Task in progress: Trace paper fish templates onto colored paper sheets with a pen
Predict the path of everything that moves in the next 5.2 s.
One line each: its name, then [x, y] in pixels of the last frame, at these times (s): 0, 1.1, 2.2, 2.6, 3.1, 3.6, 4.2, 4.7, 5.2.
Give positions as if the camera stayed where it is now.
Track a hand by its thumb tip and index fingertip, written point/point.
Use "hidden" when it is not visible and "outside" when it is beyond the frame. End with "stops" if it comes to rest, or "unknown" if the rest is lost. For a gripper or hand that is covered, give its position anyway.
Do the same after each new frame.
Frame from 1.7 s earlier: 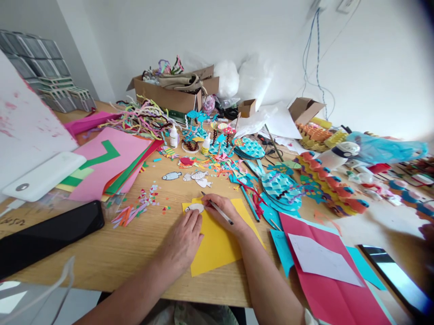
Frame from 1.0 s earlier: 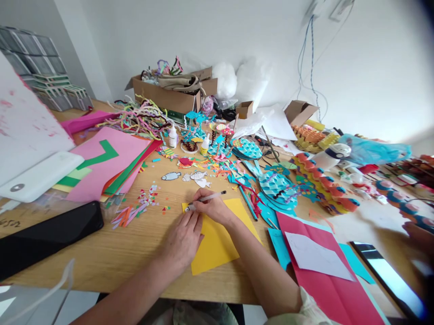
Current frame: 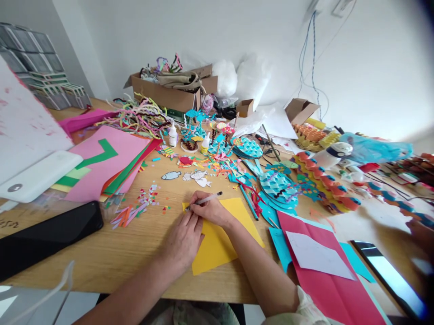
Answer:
pen with black end: [205, 200] [207, 198] [211, 196] [210, 197] [209, 197] [210, 197] [211, 195] [212, 195] [214, 195]
right hand: [193, 209]/[191, 208] [199, 204]/[197, 203] [202, 202]/[201, 201] [200, 203]/[199, 201] [199, 203]/[198, 202] [199, 203]/[199, 202] [201, 202]/[199, 201] stops

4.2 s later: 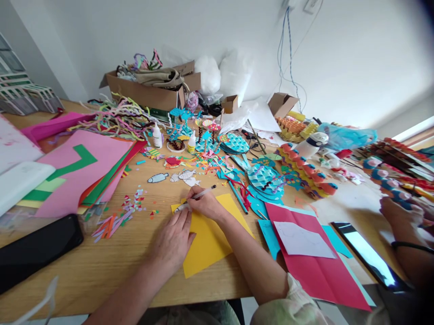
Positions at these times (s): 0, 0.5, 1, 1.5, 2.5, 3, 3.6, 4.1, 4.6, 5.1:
pen with black end: [199, 194] [201, 195] [203, 194] [202, 194] [206, 194] [211, 195] [212, 196] stops
left hand: [189, 230]/[191, 211] [190, 229]/[191, 212] [190, 229]/[191, 212] [190, 229]/[192, 212] [190, 228]/[193, 212] [191, 225]/[194, 211] [193, 223]/[195, 209] [193, 222]/[195, 209] [193, 221]/[195, 209] [196, 219]/[198, 205]
right hand: [190, 203]/[188, 201] [191, 203]/[190, 202] [192, 201]/[191, 200] [192, 202]/[191, 201] [195, 202]/[195, 201] [199, 202]/[199, 201] [202, 203]/[201, 202] [203, 201]/[202, 200] stops

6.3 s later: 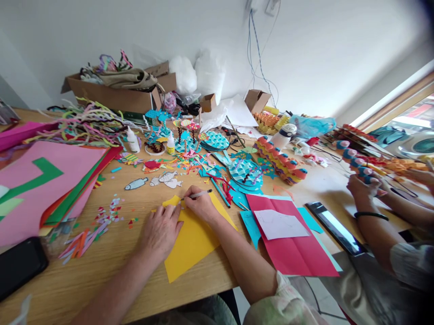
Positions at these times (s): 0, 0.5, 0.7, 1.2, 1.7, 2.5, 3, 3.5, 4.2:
pen with black end: [197, 195] [197, 197] [197, 198] [197, 201] [197, 200] [197, 203] stops
right hand: [187, 200]/[186, 199] [187, 201]/[186, 201] [187, 202]/[186, 202] [187, 204]/[186, 205] [187, 201]/[187, 201] [186, 206]/[185, 207] [191, 208]/[190, 209] stops

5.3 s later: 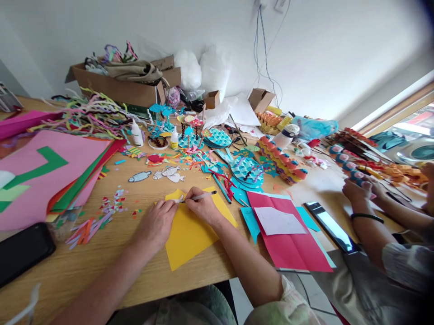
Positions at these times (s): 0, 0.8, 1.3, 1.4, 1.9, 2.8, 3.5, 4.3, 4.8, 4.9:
pen with black end: [199, 196] [196, 200] [195, 205] [196, 206] [198, 202] [199, 206] [195, 211] [198, 209] stops
left hand: [171, 213]/[178, 207] [170, 213]/[180, 206] [167, 212]/[179, 206] [167, 212]/[179, 207] [168, 212]/[180, 208] [167, 212]/[179, 208] [161, 211]/[176, 207] [163, 209]/[174, 203] [162, 205]/[176, 200] [162, 204]/[176, 201]
right hand: [188, 202]/[187, 202] [186, 202]/[185, 203] [185, 206]/[184, 206] [185, 207]/[184, 207] [186, 203]/[186, 204] [186, 207]/[185, 207] [183, 211]/[182, 211] [191, 204]/[186, 196] stops

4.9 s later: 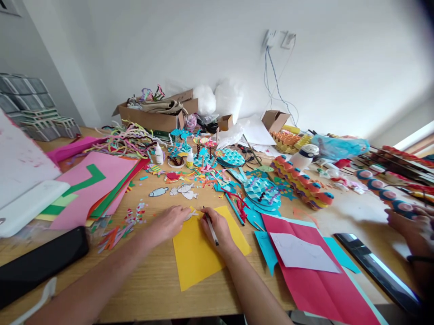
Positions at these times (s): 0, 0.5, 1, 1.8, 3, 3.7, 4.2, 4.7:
pen with black end: [211, 227] [213, 226] [219, 223] [213, 214] [206, 224] stops
white paper fish template: [189, 216] [185, 189] [186, 197] [188, 212] [184, 221] stops
left hand: [176, 219]/[189, 218] [178, 190]/[186, 189] [186, 191]/[191, 193] [182, 217]/[185, 222] [173, 223]/[178, 227] [174, 224]/[183, 226] stops
right hand: [204, 220]/[200, 213] [206, 217]/[202, 212] [207, 214]/[202, 214] [197, 213]/[197, 206] [198, 218]/[193, 214] stops

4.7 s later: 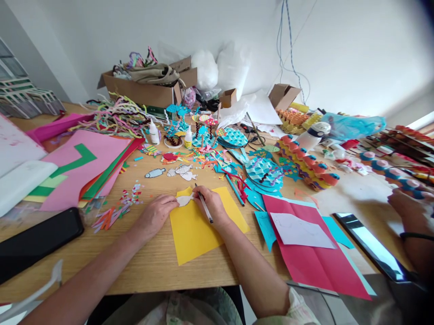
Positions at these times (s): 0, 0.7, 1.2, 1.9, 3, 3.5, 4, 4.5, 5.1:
pen with black end: [204, 205] [204, 206] [213, 203] [201, 205] [201, 206] [201, 205] [203, 202] [208, 199] [215, 198]
right hand: [196, 197]/[190, 193] [197, 197]/[191, 193] [195, 196]/[191, 197] [189, 208]/[188, 208] [188, 209]/[187, 209] [190, 207]/[190, 208] [192, 206]/[192, 207] [195, 203]/[195, 203] [202, 195]/[200, 196]

